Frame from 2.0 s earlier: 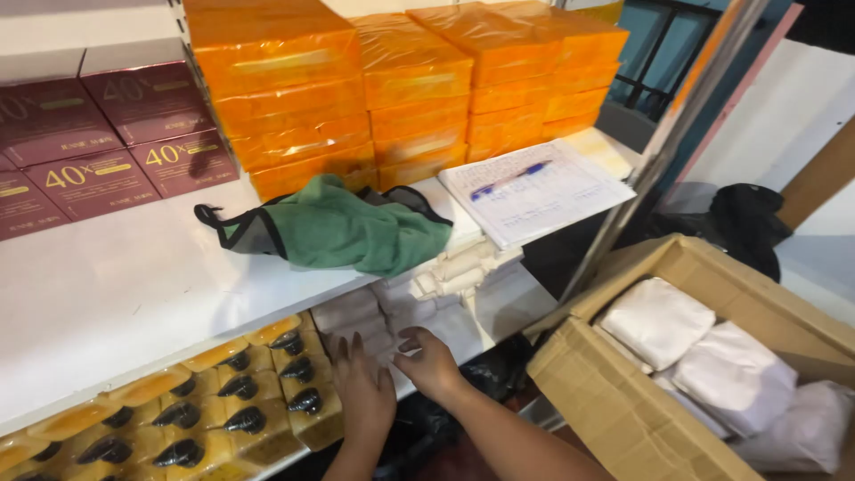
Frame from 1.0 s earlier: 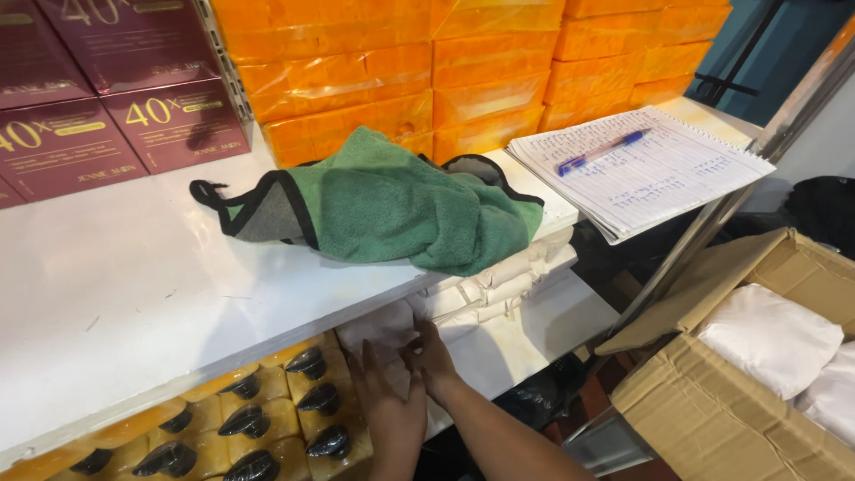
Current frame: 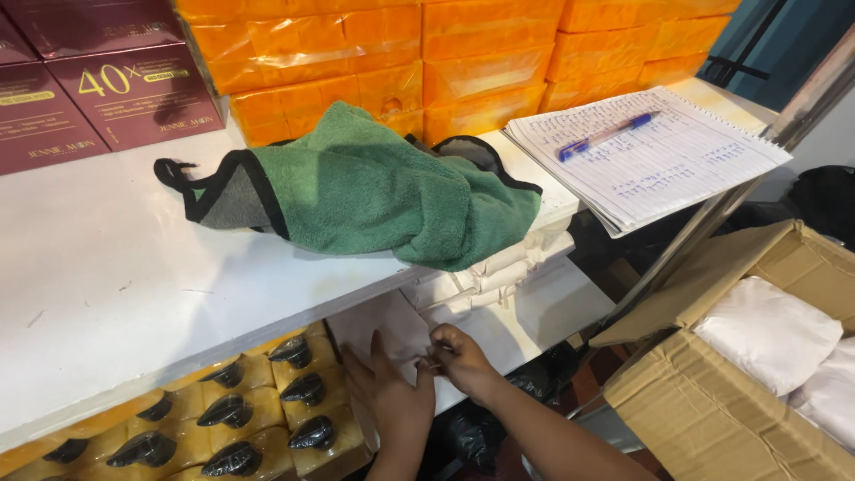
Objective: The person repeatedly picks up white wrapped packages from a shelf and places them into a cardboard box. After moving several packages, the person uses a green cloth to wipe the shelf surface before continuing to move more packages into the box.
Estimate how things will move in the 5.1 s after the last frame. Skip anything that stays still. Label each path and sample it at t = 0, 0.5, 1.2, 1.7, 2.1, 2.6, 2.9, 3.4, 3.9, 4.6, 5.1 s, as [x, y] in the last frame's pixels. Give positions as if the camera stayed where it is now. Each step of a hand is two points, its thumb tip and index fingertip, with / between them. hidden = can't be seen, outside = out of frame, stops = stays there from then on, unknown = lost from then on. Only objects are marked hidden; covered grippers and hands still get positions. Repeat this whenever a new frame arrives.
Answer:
white wrapped package: [382, 331] [378, 334] [550, 447] outside hidden hidden hidden hidden hidden outside outside
left hand: [425, 366]/[374, 329] [427, 376]/[356, 358] [496, 396]/[481, 382] outside unknown
right hand: [431, 350]/[431, 346] [413, 353]/[413, 355] [597, 478]/[591, 431] outside unknown

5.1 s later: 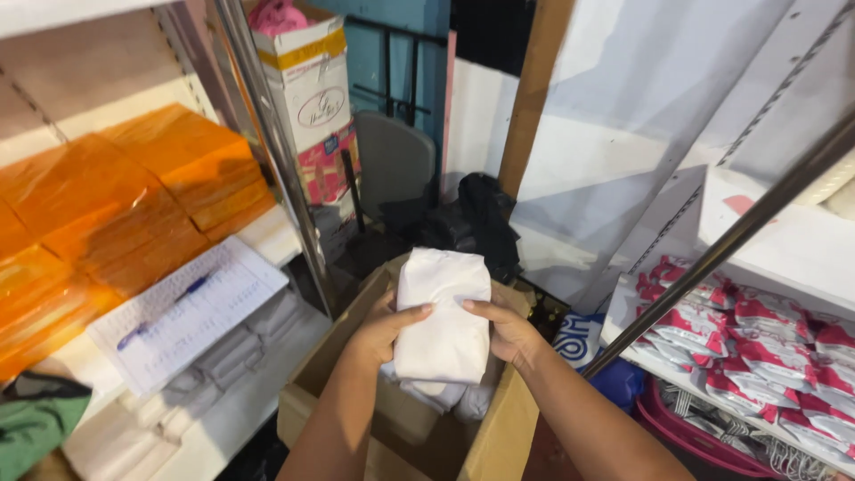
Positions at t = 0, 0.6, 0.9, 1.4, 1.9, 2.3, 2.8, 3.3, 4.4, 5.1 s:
white wrapped package: [442, 318] [447, 358] [448, 355] [445, 354] stops
open cardboard box: [407, 401] [407, 401] [407, 401] [407, 401] [407, 401] [407, 401] [407, 401] [407, 401] [432, 379] [424, 389]
left hand: [430, 309]/[428, 287] [391, 365]/[374, 333] [417, 383]/[402, 363] [414, 389]/[406, 359] [419, 416]/[425, 377] [361, 390]/[365, 373] [282, 424]/[282, 406] outside/[163, 462] outside/[150, 464] [246, 465]/[240, 420]
right hand: [465, 303]/[453, 283] [458, 338]/[461, 327] [455, 340]/[464, 335] [442, 357]/[486, 339] [434, 395]/[451, 341] [417, 403]/[408, 370] [326, 431]/[333, 394] [258, 456]/[268, 406] [325, 445]/[344, 414] [323, 470]/[343, 415]

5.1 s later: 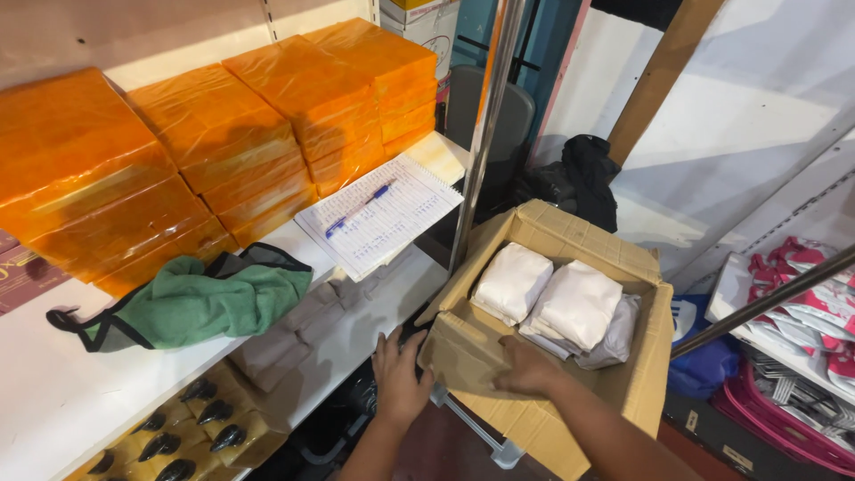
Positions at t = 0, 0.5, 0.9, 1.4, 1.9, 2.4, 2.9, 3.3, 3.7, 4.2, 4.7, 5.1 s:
white wrapped package: [266, 353] [266, 353] [266, 353] [266, 353] [266, 353] [266, 353] [255, 337] [257, 343] [256, 336] [275, 346] [303, 353] [333, 353]
open cardboard box: [554, 334] [541, 317] [543, 319] [526, 286] stops
left hand: [428, 370]/[422, 329] [512, 387]/[524, 353] [512, 368]/[523, 361] [443, 358]/[421, 308] [299, 360]/[273, 360] [254, 365]/[240, 371] [247, 360]/[245, 362] [253, 366]/[266, 360] [262, 365]/[269, 364] [265, 365]/[276, 363] [285, 352]/[294, 348] [315, 348]/[310, 349]
right hand: [493, 386]/[501, 340] [585, 444]/[585, 413] [582, 446]/[582, 416] [469, 397]/[465, 327] [314, 376]/[321, 345] [288, 345]/[291, 347] [271, 331]/[277, 327] [263, 332]/[278, 315] [264, 331]/[275, 320] [296, 339]/[304, 328] [325, 347]/[330, 323] [361, 357]/[369, 329]

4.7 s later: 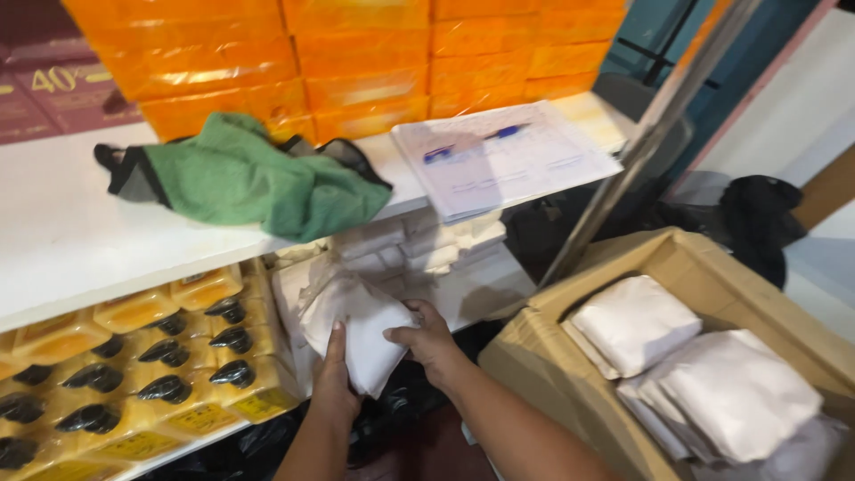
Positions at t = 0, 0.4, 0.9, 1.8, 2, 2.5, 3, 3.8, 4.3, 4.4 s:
white wrapped package: [358, 331] [398, 345] [506, 381] outside outside outside outside [653, 401] [606, 389] [611, 384]
left hand: [339, 321]/[349, 321] [381, 330]/[371, 329] [504, 380]/[469, 346] outside outside outside [822, 369]/[723, 324] [616, 376]/[609, 314] [608, 369]/[606, 309] [605, 374]/[603, 310]
right hand: [388, 333]/[401, 306] [439, 367]/[455, 331] [590, 446]/[600, 379] unknown

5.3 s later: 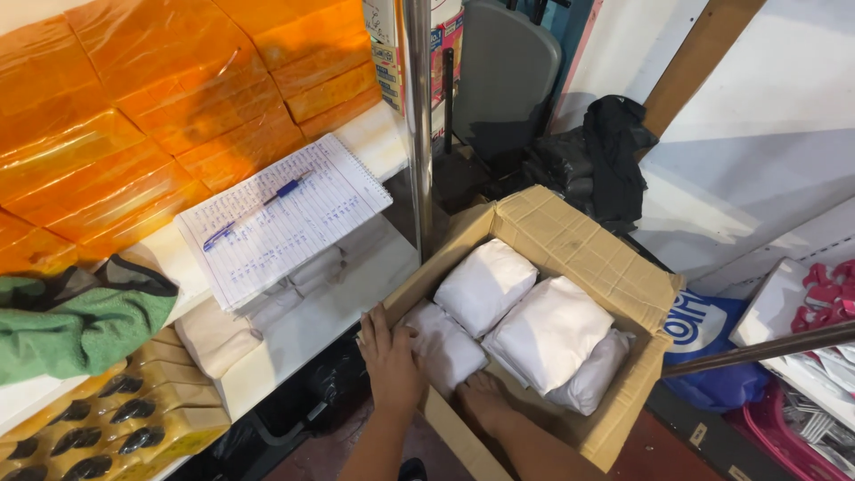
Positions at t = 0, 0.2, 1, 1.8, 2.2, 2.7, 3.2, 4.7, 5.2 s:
white wrapped package: [216, 337] [216, 337] [216, 337] [216, 337] [216, 337] [216, 337] [216, 337] [260, 353] [263, 346]
left hand: [415, 354]/[411, 335] [416, 352]/[410, 334] [452, 408]/[432, 361] [411, 460]/[411, 390] [372, 431]/[343, 362] [280, 414]/[224, 373] [273, 384]/[220, 353] [280, 394]/[237, 363] [281, 365]/[249, 351]
right hand: [467, 404]/[460, 389] [479, 408]/[466, 388] [480, 406]/[465, 371] [453, 414]/[454, 375] [405, 384]/[426, 382] [276, 385]/[293, 330] [253, 354]/[273, 338] [310, 348]/[311, 343] [283, 361]/[295, 359]

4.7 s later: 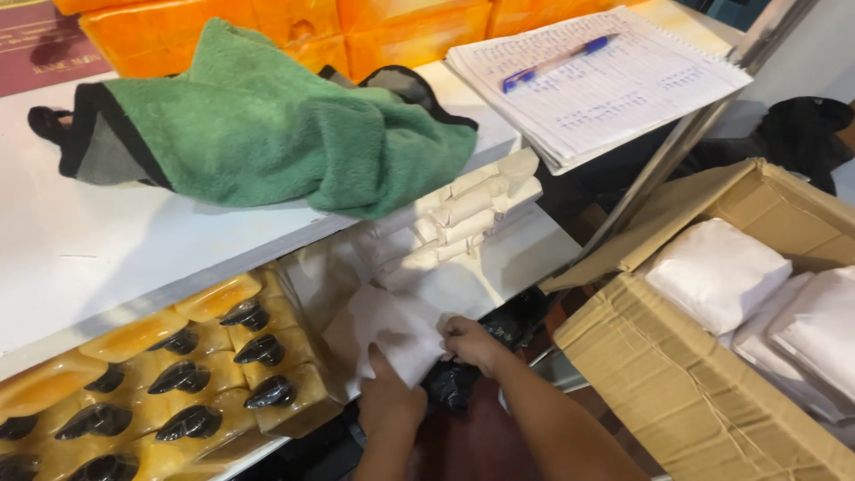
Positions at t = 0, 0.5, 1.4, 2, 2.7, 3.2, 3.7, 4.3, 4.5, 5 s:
white wrapped package: [391, 337] [398, 328] [531, 440] outside hidden hidden hidden outside outside [761, 326]
left hand: [421, 395]/[364, 343] [417, 357]/[376, 332] [430, 374]/[450, 364] outside unknown
right hand: [440, 344]/[440, 339] [418, 353]/[422, 355] outside/[539, 429] outside unknown

